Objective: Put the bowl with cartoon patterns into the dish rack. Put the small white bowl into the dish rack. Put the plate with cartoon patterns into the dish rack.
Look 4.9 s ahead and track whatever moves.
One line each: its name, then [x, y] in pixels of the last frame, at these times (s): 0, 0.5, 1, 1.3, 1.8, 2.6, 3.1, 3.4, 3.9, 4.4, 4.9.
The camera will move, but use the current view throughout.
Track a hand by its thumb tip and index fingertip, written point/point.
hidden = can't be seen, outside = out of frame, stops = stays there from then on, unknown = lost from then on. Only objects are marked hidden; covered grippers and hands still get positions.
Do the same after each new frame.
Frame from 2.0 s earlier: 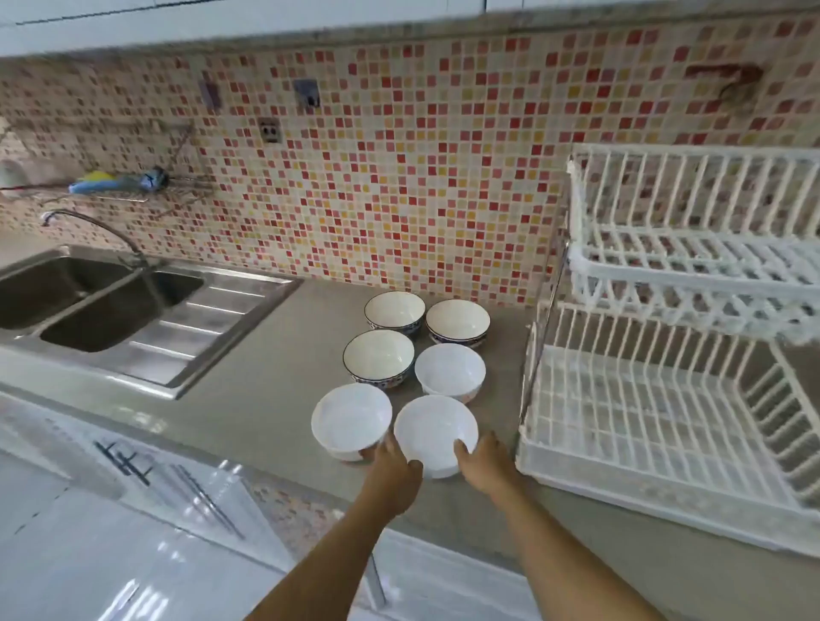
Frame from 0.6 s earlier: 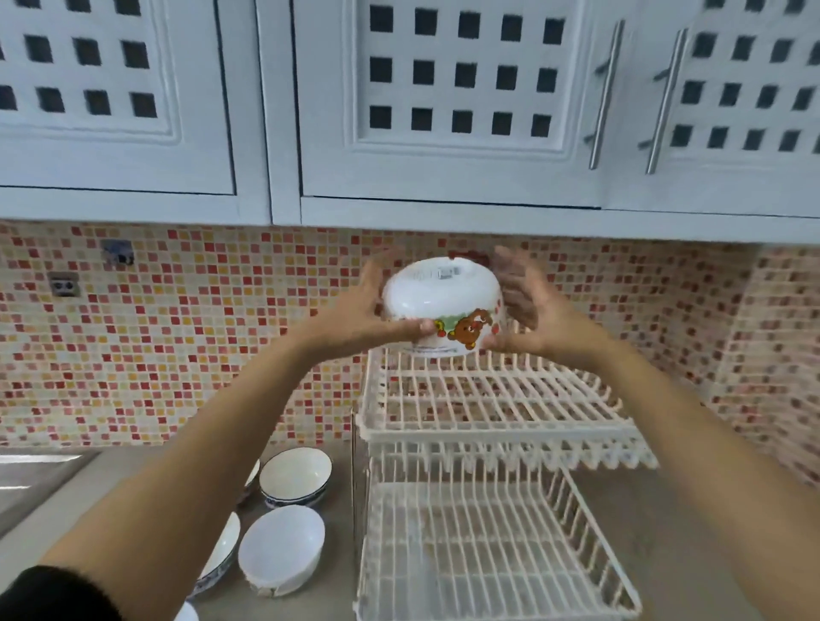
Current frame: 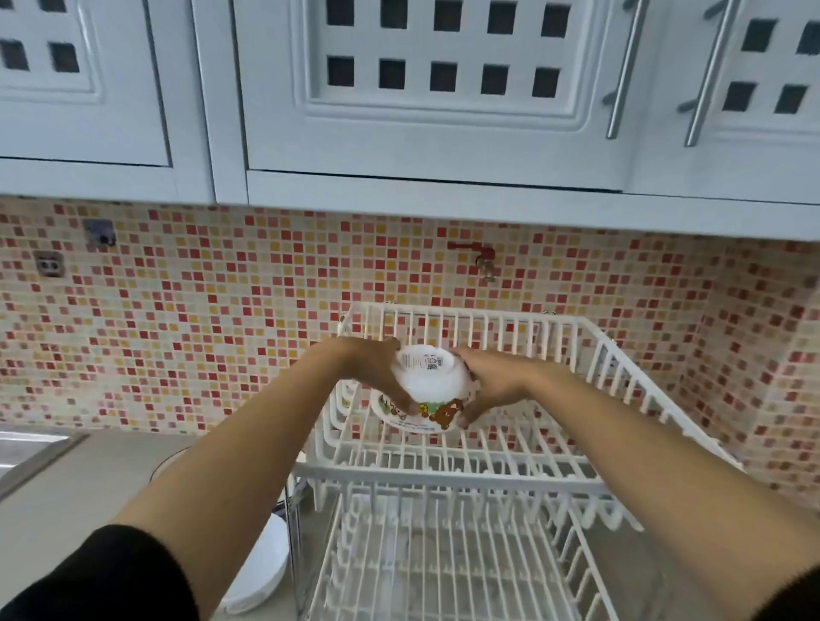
white cartoon-patterned bowl: outside outside outside outside outside [248, 227] [440, 320] [436, 355] [424, 381] [438, 378] [438, 378]
left hand: [416, 415]/[404, 354] [383, 353]/[370, 301] [79, 446]/[71, 429] outside outside [82, 249]/[153, 231] [432, 290]/[403, 271] [430, 296]/[413, 290] [406, 286]/[393, 283] [138, 289]/[139, 287] [129, 537]/[108, 524]
right hand: [455, 426]/[442, 354] [441, 365]/[421, 301] [84, 459]/[121, 405] outside/[120, 569] outside/[131, 568] [234, 261]/[306, 149] [452, 366]/[479, 248] [454, 396]/[469, 285] [427, 388]/[441, 283] [154, 332]/[201, 274] [204, 496]/[245, 454]

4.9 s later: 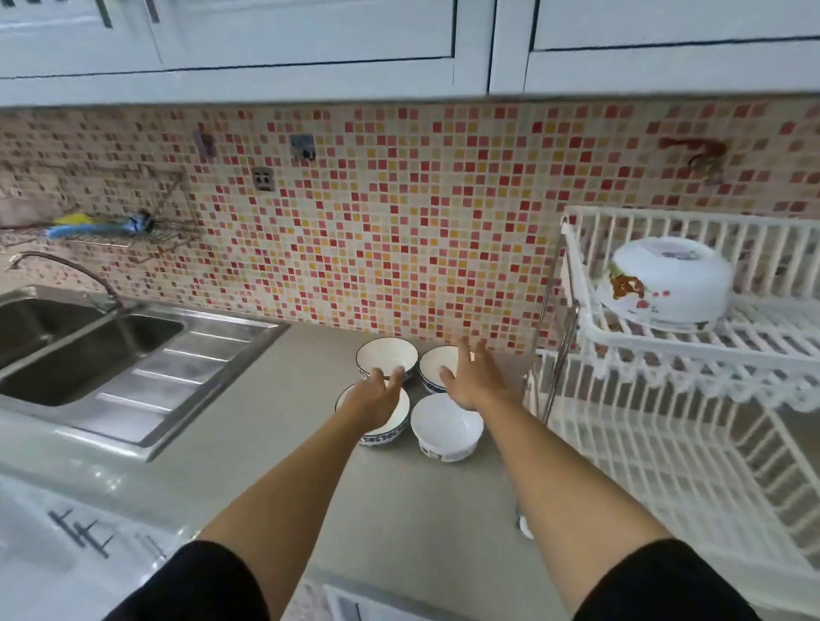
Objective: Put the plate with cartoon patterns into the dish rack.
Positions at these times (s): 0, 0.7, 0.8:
left hand: [400, 389]/[373, 379] [433, 437]/[409, 433] [429, 438]/[409, 432]
right hand: [443, 368]/[464, 341] [460, 443]/[483, 419] [464, 450]/[485, 419]

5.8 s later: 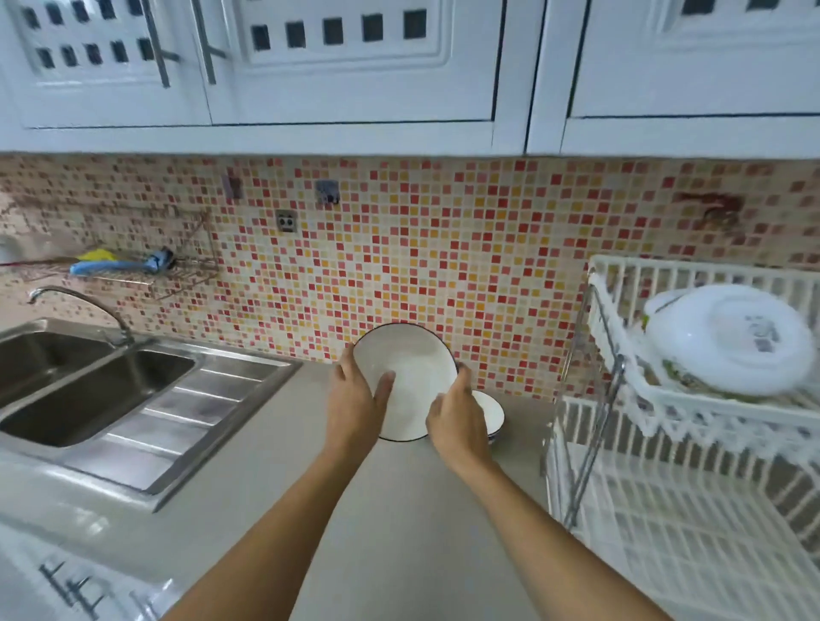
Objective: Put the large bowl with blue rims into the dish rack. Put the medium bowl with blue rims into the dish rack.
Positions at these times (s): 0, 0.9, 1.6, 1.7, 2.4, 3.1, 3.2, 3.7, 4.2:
large blue-rimmed floral bowl: [404, 380] outside outside outside outside outside stops
left hand: [393, 362]/[349, 332] outside outside outside outside outside [759, 242]/[727, 198] [437, 371]/[423, 346] [440, 431]/[429, 436]
right hand: [442, 391]/[458, 359] outside outside outside outside outside [813, 281]/[800, 226] [471, 391]/[487, 361] [494, 430]/[506, 432]

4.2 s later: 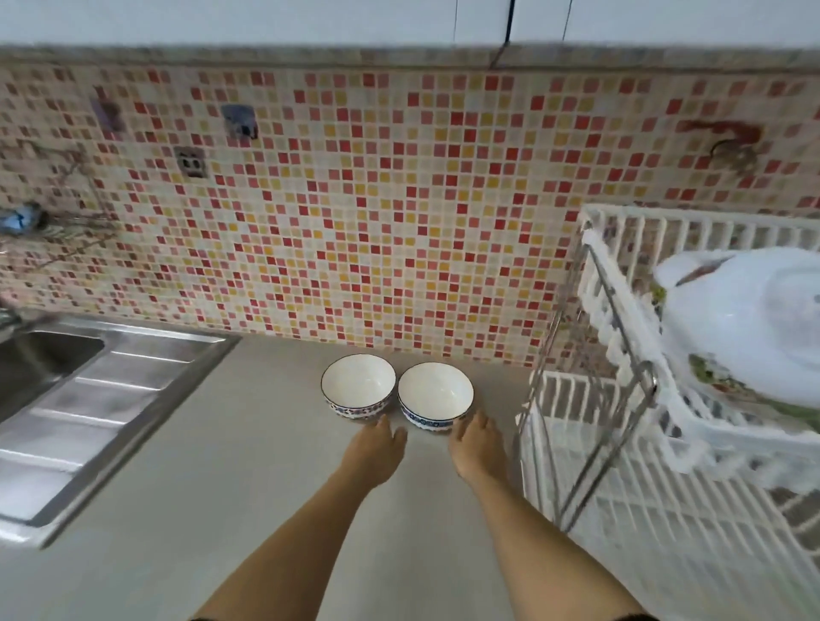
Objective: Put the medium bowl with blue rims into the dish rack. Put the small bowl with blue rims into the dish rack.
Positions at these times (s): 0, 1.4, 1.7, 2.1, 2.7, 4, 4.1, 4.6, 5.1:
medium blue-rimmed patterned bowl: [434, 396] [368, 416] [406, 303] outside outside outside stops
left hand: [398, 427]/[387, 431] [304, 413]/[308, 382] [203, 243]/[296, 282] unknown
right hand: [462, 419]/[476, 418] [405, 408]/[428, 396] [531, 336]/[538, 339] unknown

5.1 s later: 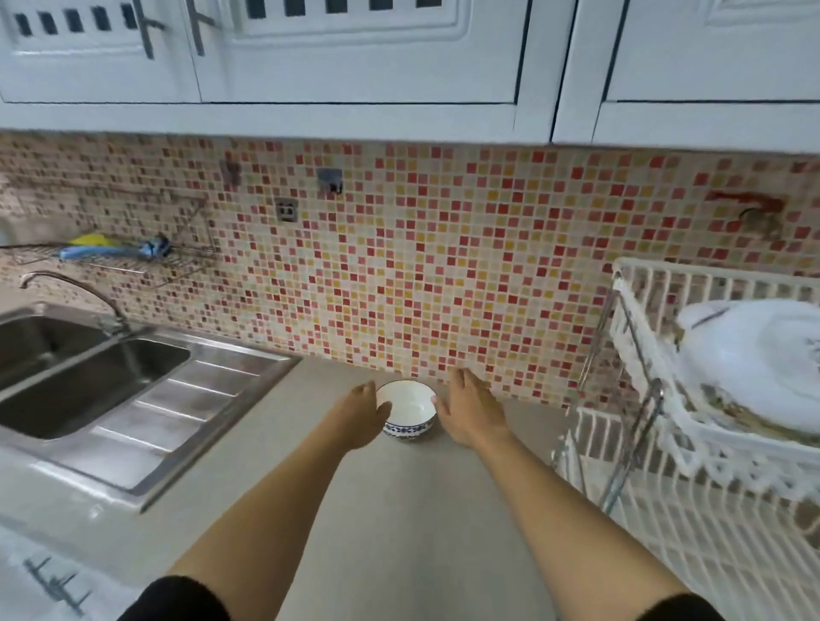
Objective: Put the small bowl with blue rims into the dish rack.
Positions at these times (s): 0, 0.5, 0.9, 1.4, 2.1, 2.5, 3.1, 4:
small blue-rimmed floral bowl: [406, 408] [406, 408] [406, 403] [396, 367] [670, 182] hidden outside outside
left hand: [388, 402]/[368, 383] [392, 393]/[372, 382] [383, 414]/[369, 388] [358, 350]/[360, 341] [544, 131]/[527, 121] outside outside outside
right hand: [435, 393]/[456, 365] [433, 391]/[458, 382] [431, 411]/[438, 407] [429, 382]/[435, 364] [751, 223]/[713, 156] outside outside outside

